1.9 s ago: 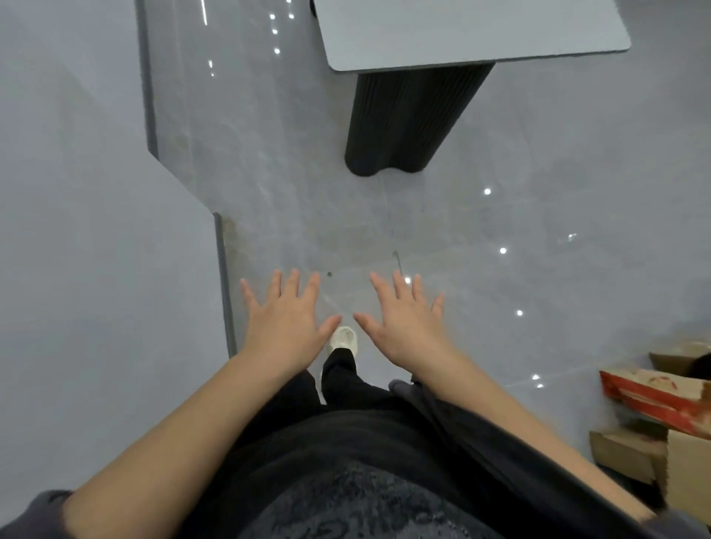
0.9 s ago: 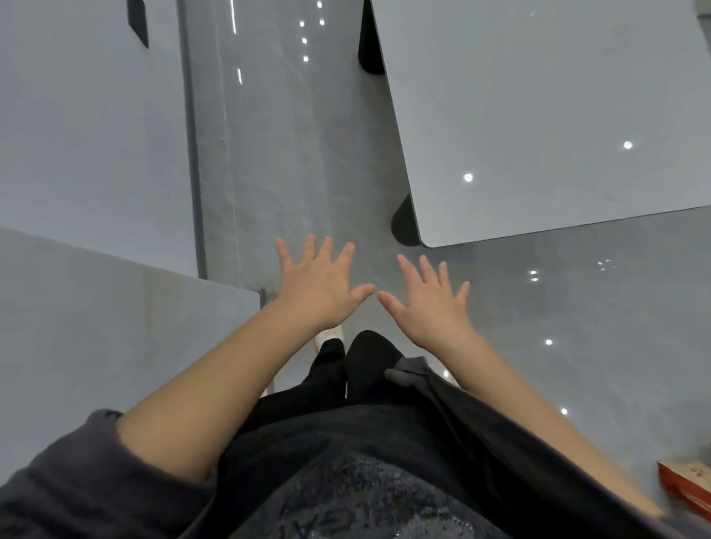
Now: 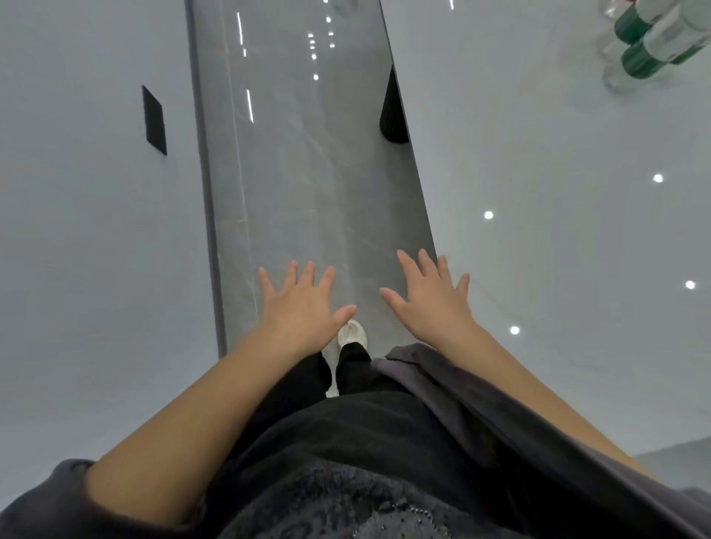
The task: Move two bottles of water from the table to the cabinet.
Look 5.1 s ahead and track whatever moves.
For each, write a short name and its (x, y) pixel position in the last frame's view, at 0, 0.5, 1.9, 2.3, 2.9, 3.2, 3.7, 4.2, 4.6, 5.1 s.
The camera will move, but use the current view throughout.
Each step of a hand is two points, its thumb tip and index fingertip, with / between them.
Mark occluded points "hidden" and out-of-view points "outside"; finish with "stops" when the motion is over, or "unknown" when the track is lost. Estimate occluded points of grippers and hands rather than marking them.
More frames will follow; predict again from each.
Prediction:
red-capped water bottle: (614, 7) (614, 7) outside outside (572, 22) (511, 107) (398, 283) hidden hidden hidden
green-capped water bottle: (668, 40) (668, 40) (694, 39) (658, 53) (597, 64) (497, 140) (248, 300) hidden hidden hidden
left hand: (353, 300)/(329, 259) (349, 143)/(348, 113) outside outside (555, 17)/(562, 21) (487, 87)/(515, 93) (333, 223)/(381, 246) unknown
right hand: (384, 284)/(404, 246) (392, 164)/(426, 155) (633, 31)/(672, 61) (613, 42)/(647, 69) (565, 37)/(576, 75) (477, 109)/(490, 145) (281, 243)/(262, 296) unknown

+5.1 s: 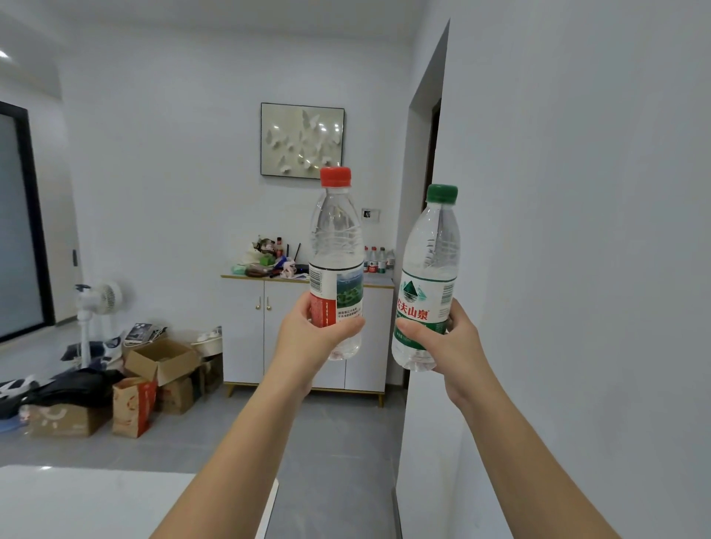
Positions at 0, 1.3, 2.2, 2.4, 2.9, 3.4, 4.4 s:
red-capped water bottle: (337, 264) (348, 243) (346, 226) (345, 225) (350, 231) (360, 233) (374, 246)
green-capped water bottle: (427, 278) (393, 251) (375, 233) (370, 230) (375, 234) (381, 235) (387, 245)
left hand: (365, 322)/(344, 292) (362, 274)/(351, 258) (355, 248)/(348, 238) (353, 246)/(347, 237) (357, 248)/(351, 240) (366, 247)/(361, 242) (378, 258)/(374, 254)
right hand: (398, 323)/(419, 292) (378, 278)/(392, 260) (367, 250)/(376, 239) (364, 247)/(371, 236) (369, 249)/(375, 240) (375, 248)/(381, 241) (382, 257)/(389, 251)

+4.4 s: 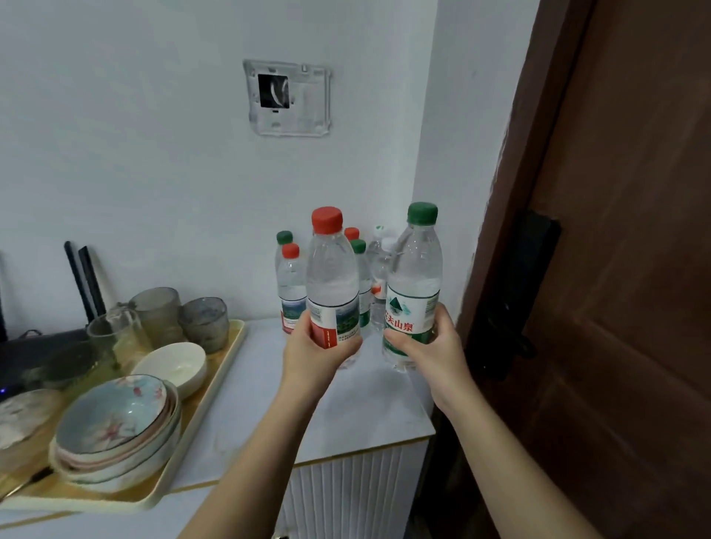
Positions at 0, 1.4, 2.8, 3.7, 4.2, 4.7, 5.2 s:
red-capped water bottle: (332, 288) (361, 303) (366, 298) hidden hidden hidden hidden
green-capped water bottle: (413, 287) (397, 299) (398, 294) hidden hidden hidden hidden
left hand: (361, 341)/(336, 310) (372, 352)/(355, 330) (345, 417)/(293, 406) unknown
right hand: (383, 334)/(410, 298) (384, 349)/(394, 327) (350, 401)/(351, 357) outside unknown

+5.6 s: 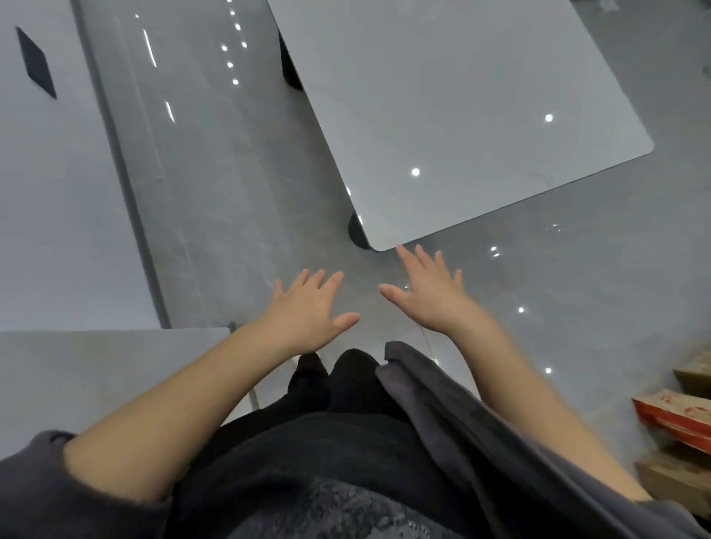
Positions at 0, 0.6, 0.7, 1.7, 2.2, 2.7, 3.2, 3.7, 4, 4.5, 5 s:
left hand: (358, 310)/(340, 265) (307, 149)/(298, 119) (291, 114)/(284, 89) outside outside outside outside outside outside unknown
right hand: (381, 283)/(400, 242) (332, 154)/(356, 130) (323, 126)/(347, 107) outside outside outside outside outside outside unknown

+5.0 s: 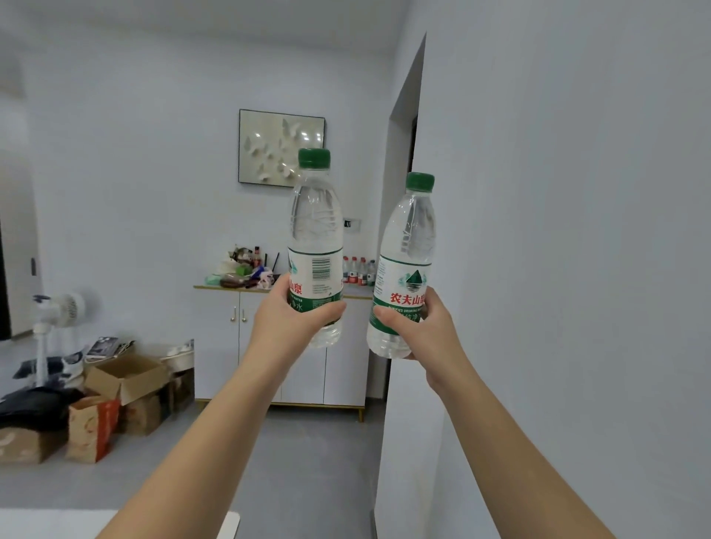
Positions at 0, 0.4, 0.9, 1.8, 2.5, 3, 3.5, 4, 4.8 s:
green-capped water bottle: (315, 248) (317, 237) (308, 234) (331, 240) (318, 230) (322, 241) (334, 245) (338, 252) (341, 271)
green-capped water bottle: (403, 266) (395, 253) (378, 252) (372, 244) (352, 237) (352, 245) (359, 246) (357, 256) (355, 274)
left hand: (345, 306)/(322, 277) (343, 289)/(323, 262) (330, 280)/(313, 255) (344, 265)/(332, 252) (327, 249)/(320, 241) (329, 257)/(324, 249) (340, 258)/(335, 252) (344, 265)/(339, 259) (343, 282)/(340, 278)
right hand: (375, 308)/(395, 281) (368, 290)/(389, 267) (353, 283)/(372, 265) (356, 264)/(369, 252) (340, 252)/(349, 243) (342, 257)/(350, 251) (350, 257)/(357, 251) (349, 266)/(356, 260) (349, 284)/(355, 279)

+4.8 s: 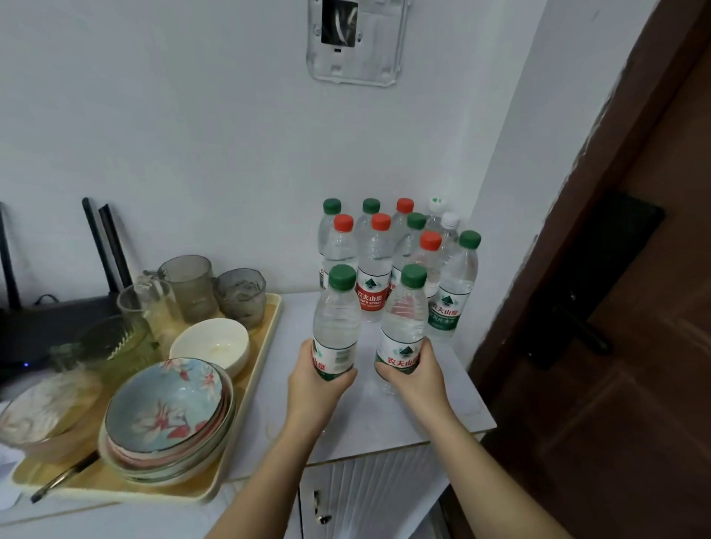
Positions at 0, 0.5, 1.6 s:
green-capped water bottle: (336, 326) (338, 319) (348, 286)
green-capped water bottle: (402, 326) (397, 315) (384, 287)
left hand: (354, 372)/(332, 348) (355, 368)/(336, 334) (370, 328)/(338, 290)
right hand: (378, 368)/(400, 339) (375, 363)/(402, 326) (407, 327)/(462, 302)

